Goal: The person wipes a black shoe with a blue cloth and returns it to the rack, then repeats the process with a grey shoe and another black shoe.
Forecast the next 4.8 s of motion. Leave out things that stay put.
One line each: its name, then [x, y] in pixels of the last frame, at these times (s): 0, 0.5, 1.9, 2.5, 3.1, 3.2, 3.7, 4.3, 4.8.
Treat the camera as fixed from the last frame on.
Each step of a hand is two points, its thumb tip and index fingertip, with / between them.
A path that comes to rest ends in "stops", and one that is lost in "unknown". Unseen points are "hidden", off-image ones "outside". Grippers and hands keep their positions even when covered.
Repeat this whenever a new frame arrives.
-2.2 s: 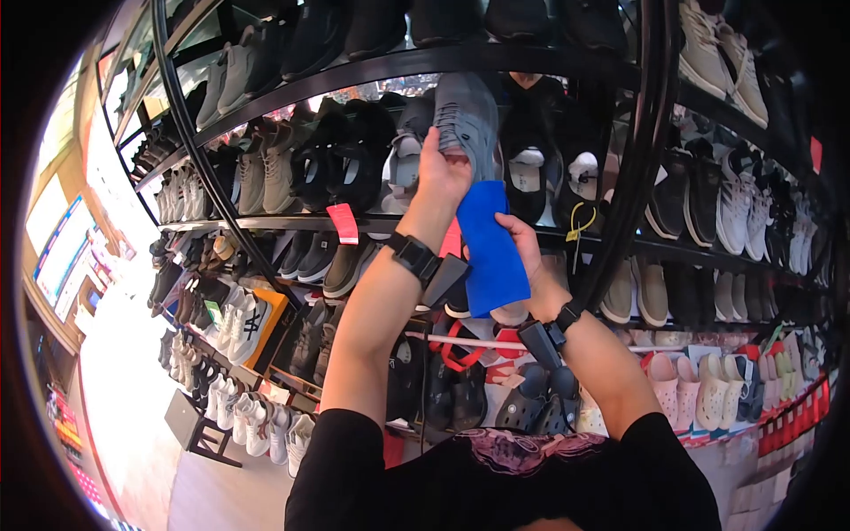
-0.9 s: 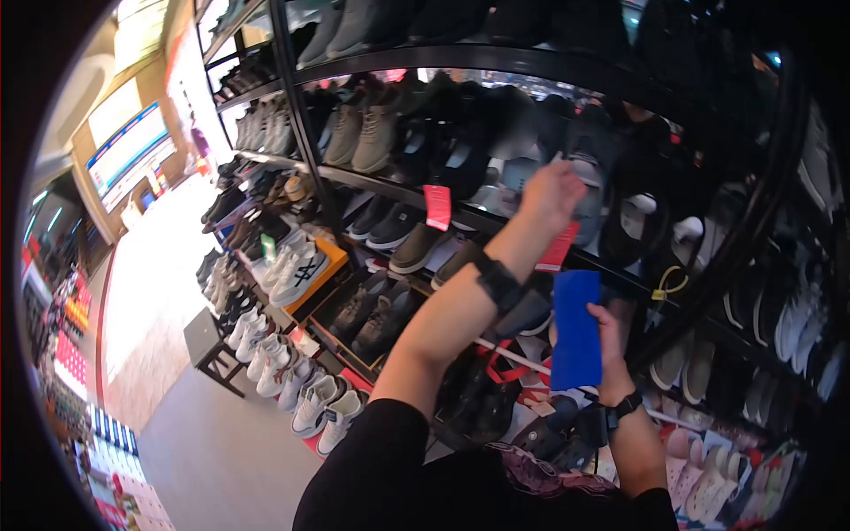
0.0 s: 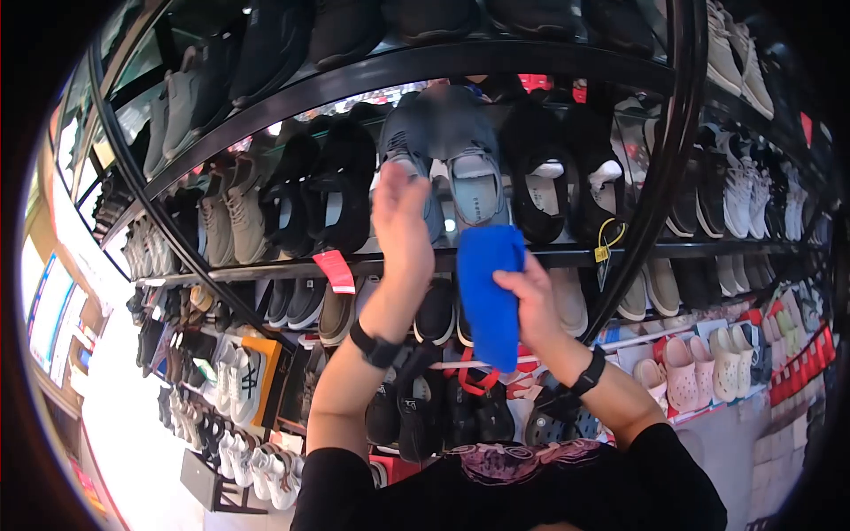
blue cloth: [489, 292] [503, 266] [566, 262] [441, 315] [431, 285] [429, 288] [479, 353] [552, 427] [583, 410]
grey sneaker: [406, 157] [406, 157] [406, 157] [406, 157] [405, 145] [400, 145] [375, 224] [509, 391] [482, 426]
left hand: [419, 179]/[397, 162] [476, 193]/[444, 180] [554, 207]/[518, 197] [375, 163]/[395, 170] [372, 145]/[398, 158] [372, 146]/[396, 160] [323, 241]/[354, 225] [480, 431]/[482, 389] [483, 447]/[474, 415]
right hand: [499, 271]/[491, 244] [509, 251]/[509, 222] [584, 235]/[578, 219] [444, 294]/[434, 271] [424, 253]/[420, 238] [421, 257]/[417, 240] [486, 329]/[472, 304] [552, 394]/[541, 375] [579, 383]/[572, 366]

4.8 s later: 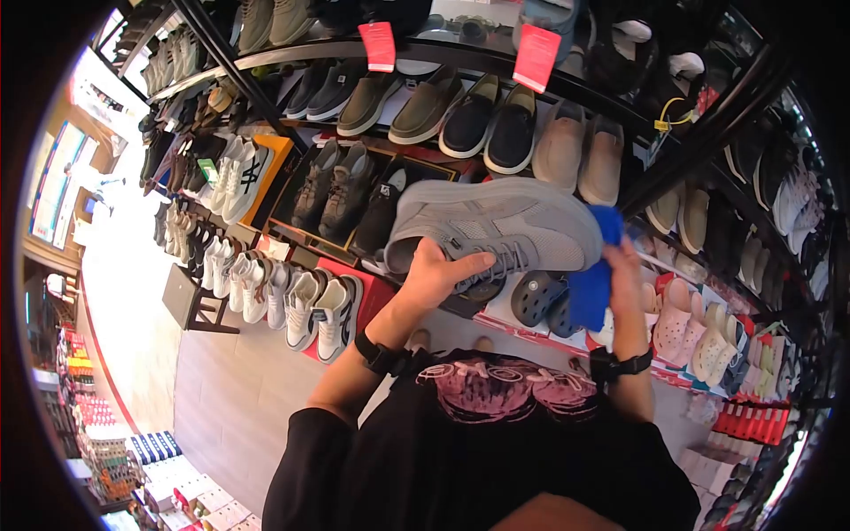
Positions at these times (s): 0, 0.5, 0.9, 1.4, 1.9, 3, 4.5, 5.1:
blue cloth: [594, 275] [341, 224] [427, 284] [358, 254] [356, 253] [396, 207] [373, 264] [393, 317]
grey sneaker: [491, 232] [392, 285] [332, 256] [335, 246] [328, 250] [343, 238] [333, 215] [316, 196]
left hand: [485, 256]/[485, 220] [388, 306]/[376, 292] [341, 290]/[330, 288] [353, 278]/[346, 274] [340, 269]/[339, 268] [331, 240]/[338, 241] [304, 226]/[325, 221] [287, 214]/[305, 202]
right hand: [600, 242]/[598, 223] [340, 238]/[304, 232] [441, 285]/[415, 274] [368, 270]/[338, 251] [372, 269]/[337, 244] [410, 231]/[399, 195] [386, 267]/[370, 237] [385, 300]/[381, 289]

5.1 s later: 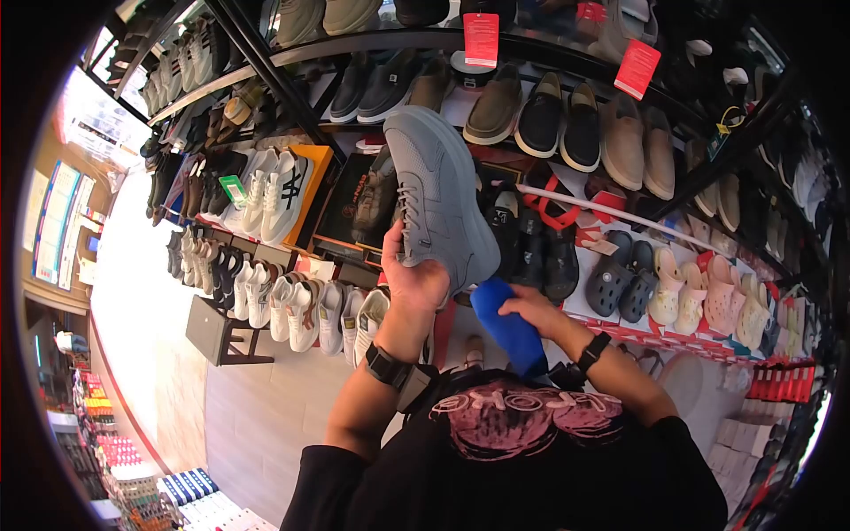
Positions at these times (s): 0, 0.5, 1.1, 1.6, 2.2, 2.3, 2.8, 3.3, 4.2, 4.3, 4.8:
blue cloth: [509, 325] [546, 310] [544, 306] [548, 218] [506, 321] [521, 307] [469, 242] [559, 211] [617, 143] [620, 120] [609, 90]
grey sneaker: [438, 199] [450, 206] [493, 256] [490, 252] [479, 207] [483, 205] [494, 245] [464, 240] outside outside outside
left hand: [398, 222]/[420, 206] [409, 235]/[434, 218] [435, 270]/[469, 261] [445, 269]/[470, 260] [433, 231]/[459, 221] [436, 231]/[461, 219] [499, 273]/[486, 243] [466, 260]/[462, 249] outside outside outside
right hand: [500, 309]/[488, 298] [543, 285]/[523, 290] [526, 266]/[512, 244] [564, 238]/[559, 201] [521, 322]/[500, 307] [537, 311]/[520, 290] [467, 263]/[439, 240] [573, 230]/[553, 201] [626, 107]/[581, 92] [629, 92]/[588, 76] [619, 65]/[580, 48]

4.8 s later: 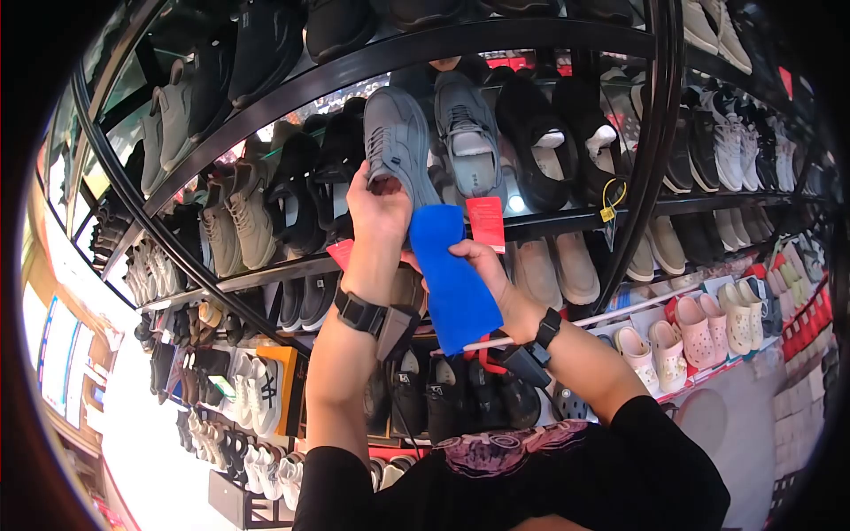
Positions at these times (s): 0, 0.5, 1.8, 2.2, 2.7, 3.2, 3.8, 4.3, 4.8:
blue cloth: [452, 279] [446, 243] [373, 270] [372, 268] [449, 358] [465, 328] [490, 383] [448, 392] [520, 386]
grey sneaker: [398, 149] [406, 126] [403, 159] stops
black sneaker: [343, 159] [343, 159] [343, 159] [359, 148] [380, 252] [455, 389] [446, 402] [457, 407] [447, 410]
left hand: [362, 162]/[376, 155] [381, 137]/[393, 134] [309, 162]/[338, 172] [290, 163]/[320, 147] [289, 287]/[323, 268] [466, 407]/[442, 422] [461, 424]/[444, 433] [477, 421]/[466, 417] [426, 411]/[431, 427]
right hand: [453, 247]/[413, 251] [449, 216]/[424, 217] [373, 242]/[359, 245] [371, 241]/[357, 241] [437, 333]/[416, 329] [466, 335]/[452, 302] [515, 380]/[482, 383] [467, 391]/[435, 391] [537, 388]/[510, 382]

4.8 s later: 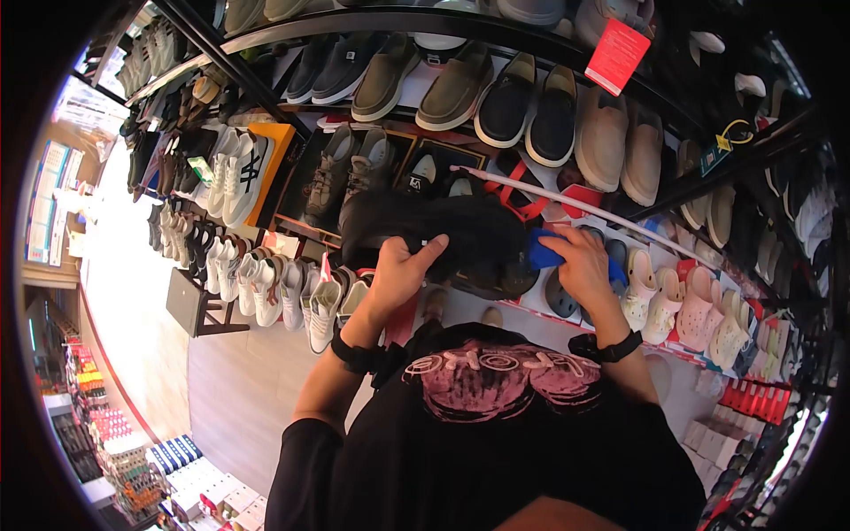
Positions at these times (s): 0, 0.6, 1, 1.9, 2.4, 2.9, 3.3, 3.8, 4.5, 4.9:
blue cloth: [552, 250] [483, 224] [537, 179] [530, 134] [471, 242] [495, 287] [528, 282] [504, 289] [524, 185] [487, 269]
black sneaker: [445, 239] [452, 233] [449, 224] [483, 185] [432, 148] [465, 148] [450, 165] [464, 217] [467, 229] [450, 185]
left hand: [445, 234]/[441, 256] [422, 220]/[450, 216] [379, 205]/[422, 202] [425, 182]/[462, 178] [373, 170]/[402, 150] [403, 163]/[441, 145] [388, 185]/[425, 166] [396, 211]/[446, 200] [411, 220]/[449, 218] [382, 192]/[428, 181]
right hand: [567, 262]/[545, 239] [489, 238]/[463, 218] [551, 202]/[542, 167] [540, 157]/[538, 118] [487, 265]/[468, 235] [481, 264]/[467, 255] [513, 268]/[492, 260] [486, 250]/[472, 243] [536, 209]/[533, 171] [494, 276]/[478, 248]

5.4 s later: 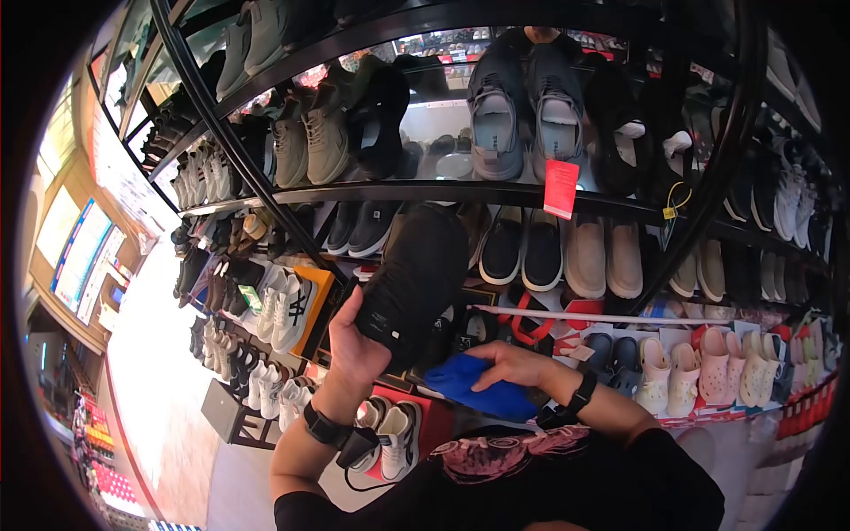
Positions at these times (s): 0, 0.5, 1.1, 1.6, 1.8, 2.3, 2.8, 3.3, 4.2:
blue cloth: [478, 386] [424, 318] [437, 207] [445, 193] [442, 198] [391, 218] [384, 214] [371, 246] [425, 312]
black sneaker: [413, 283] [388, 159] [420, 90] [431, 90] [430, 96] [424, 115] stops
black sneaker: [380, 117] [380, 117] [380, 117] [380, 117] [380, 117] [380, 117] [368, 110] [318, 128] [452, 359]
left hand: [359, 287]/[394, 274] [335, 165]/[367, 149] [386, 86]/[409, 72] [403, 88]/[423, 75] [409, 92]/[430, 89] [347, 112]/[368, 127] [344, 100]/[372, 99] [290, 138]/[325, 123] [497, 377]/[498, 357]
right hand: [476, 390]/[450, 367] [423, 292]/[397, 293] [446, 177]/[424, 176] [453, 168]/[435, 164] [452, 173]/[432, 170] [394, 196]/[380, 197] [380, 195]/[377, 181] [369, 236]/[360, 216] [430, 320]/[398, 319]

